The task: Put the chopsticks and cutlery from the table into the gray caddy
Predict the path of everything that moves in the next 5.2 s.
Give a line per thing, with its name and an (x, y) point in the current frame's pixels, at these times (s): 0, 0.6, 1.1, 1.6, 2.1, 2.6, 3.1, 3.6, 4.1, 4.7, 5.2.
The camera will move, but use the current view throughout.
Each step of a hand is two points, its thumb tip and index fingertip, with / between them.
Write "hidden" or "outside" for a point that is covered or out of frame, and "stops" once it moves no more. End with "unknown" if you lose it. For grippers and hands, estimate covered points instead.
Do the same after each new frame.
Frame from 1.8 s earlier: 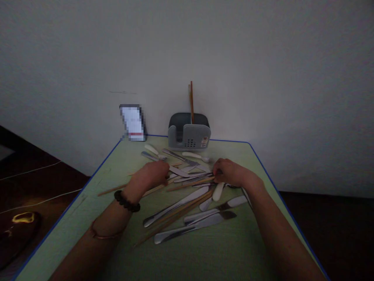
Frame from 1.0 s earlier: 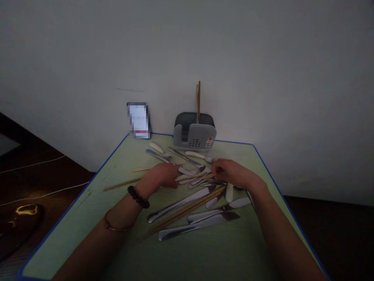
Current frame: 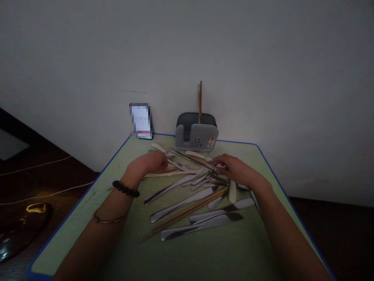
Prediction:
brown wooden chopstick: hidden (141, 183) (161, 169) (197, 163) (209, 165) (219, 166) (232, 174) (228, 175) (234, 175) (227, 176) (242, 171)
brown wooden chopstick: (209, 166) (209, 166) (212, 167) (216, 169) stops
pale disposable chopstick pair: (164, 174) (164, 174) (164, 174) (164, 174) (164, 174) (164, 174) (164, 174) (167, 185) (178, 180) (183, 177) (191, 175)
right hand: (218, 168)/(212, 164) (213, 174)/(208, 168) (208, 172)/(204, 166) (228, 161)/(228, 168) (231, 165)/(230, 170) (231, 171)/(226, 174) (217, 173)/(216, 176) (215, 176)/(215, 182) (219, 176)/(217, 182) (211, 178)/(212, 183) (222, 172)/(223, 178)

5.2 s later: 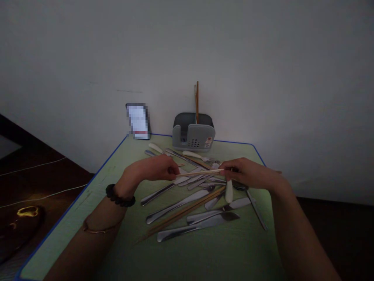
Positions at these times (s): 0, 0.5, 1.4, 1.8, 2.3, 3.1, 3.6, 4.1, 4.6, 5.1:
brown wooden chopstick: (237, 171) (240, 172) (249, 171) (261, 160) (231, 170) (221, 172) (216, 161) (214, 164) (228, 139) (210, 145)
left hand: (175, 178)/(176, 182) (174, 182)/(177, 188) (169, 184)/(170, 188) (168, 181)/(168, 186) (175, 177)/(180, 180) (185, 170)/(181, 178) (175, 160)/(173, 165) (173, 147)/(169, 156) (184, 155)/(182, 164) (174, 160)/(167, 166)
right hand: (218, 172)/(219, 178) (217, 171)/(217, 178) (224, 171)/(227, 178) (233, 152)/(229, 154) (212, 172)/(210, 174) (206, 170)/(204, 175) (206, 162)/(202, 162) (206, 159)/(204, 165) (220, 141)/(219, 141) (226, 135)/(223, 137)

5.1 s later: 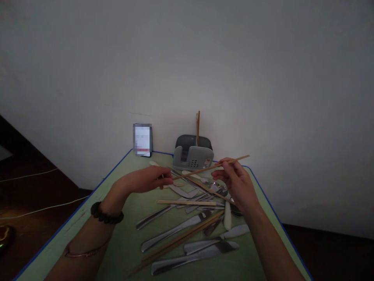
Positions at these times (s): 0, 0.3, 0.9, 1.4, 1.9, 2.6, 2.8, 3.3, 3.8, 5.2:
brown wooden chopstick: (209, 169) (200, 169) (192, 178) (182, 179) (184, 180) (206, 167) (223, 149) (222, 119) (202, 133) hidden
left hand: (175, 181)/(168, 186) (170, 176)/(169, 180) (172, 177)/(169, 181) (176, 181)/(170, 185) (178, 181)/(173, 187) (180, 175)/(178, 182) (175, 168)/(173, 176) (174, 166)/(177, 150) (175, 171)/(180, 153) (176, 176)/(177, 168)
right hand: (224, 161)/(221, 162) (222, 163)/(223, 163) (213, 182)/(210, 184) (205, 183)/(204, 196) (204, 183)/(203, 197) (218, 159)/(210, 163) (242, 135)/(233, 143) (222, 104)/(223, 114) (200, 134)/(200, 134) (210, 165)/(207, 163)

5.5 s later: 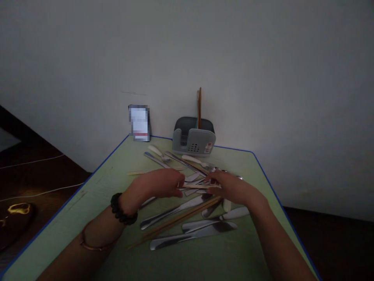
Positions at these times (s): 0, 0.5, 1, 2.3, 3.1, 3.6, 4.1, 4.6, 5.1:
brown wooden chopstick: (178, 222) (178, 222) (180, 206) (171, 190) (171, 194) (171, 194) (171, 194) (171, 194) (185, 173)
pale disposable chopstick pair: (192, 187) (195, 188) (197, 188) (187, 183) (187, 181) (183, 179) stops
white-handled spoon: (227, 203) (227, 203) (227, 203) (224, 204) (232, 210) (234, 206) stops
left hand: (179, 193)/(178, 188) (181, 206)/(178, 199) (179, 205)/(181, 201) (176, 192)/(180, 170) (170, 178)/(173, 176) (167, 165)/(168, 167) (171, 167)/(174, 162) (165, 174)/(166, 175) (164, 174)/(165, 174)
right hand: (210, 189)/(206, 182) (213, 184)/(208, 179) (210, 187)/(207, 182) (208, 184)/(207, 180) (208, 190)/(206, 184) (210, 175)/(210, 179) (208, 175)/(205, 177) (201, 180)/(198, 178) (187, 194)/(188, 196)

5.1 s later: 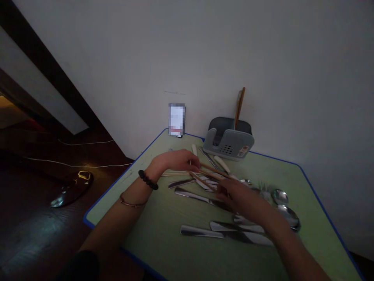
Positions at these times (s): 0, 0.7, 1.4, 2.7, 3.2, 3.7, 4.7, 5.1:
brown wooden chopstick: (217, 173) (239, 159) (268, 181) (292, 184) (305, 101) (338, 71) (242, 117) (234, 120)
left hand: (197, 170)/(197, 170) (221, 139)/(221, 141) (225, 156)/(225, 156) (220, 150)/(220, 151) (223, 165)/(217, 169) (221, 161)/(215, 164) (213, 158)/(215, 154) (214, 160)/(215, 158)
right hand: (219, 194)/(220, 196) (241, 166)/(232, 169) (240, 167)/(234, 167) (254, 163)/(248, 163) (312, 79)/(306, 88) (357, 60)/(340, 72) (242, 116)/(242, 115) (252, 140)/(255, 130)

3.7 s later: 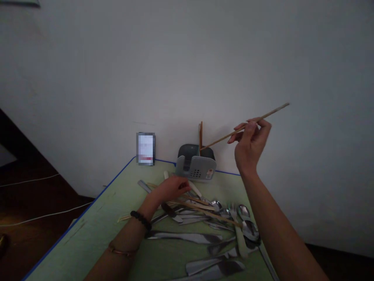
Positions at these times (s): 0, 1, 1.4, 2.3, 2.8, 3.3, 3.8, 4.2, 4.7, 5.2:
brown wooden chopstick: (245, 126) (203, 145) (198, 148) stops
pale disposable chopstick pair: (198, 206) (198, 206) (198, 206) (195, 214) (196, 213) (197, 213) (195, 211) (193, 211) (195, 217) (197, 207)
white-handled spoon: (240, 237) (240, 237) (240, 237) (240, 237) (239, 235) (238, 234) (237, 232) (236, 230) (226, 231) (227, 228)
steel table knife: (184, 237) (184, 237) (184, 237) (184, 237) (183, 239) (182, 247) stops
left hand: (191, 187)/(187, 191) (184, 184)/(186, 179) (185, 187)/(186, 184) (184, 204)/(186, 203) (188, 216)/(192, 197) (191, 233)/(204, 217) (191, 217)/(197, 213) (190, 219)/(186, 219) (191, 223)/(191, 223) (187, 207)/(187, 214)
right hand: (253, 119)/(249, 123) (204, 143)/(204, 142) (213, 165)/(214, 156) (203, 211)/(200, 207) (221, 217)/(224, 199) (218, 212)/(217, 202) (226, 207)/(224, 197) (239, 217)/(239, 218) (222, 212)/(221, 199) (222, 211)/(221, 197)

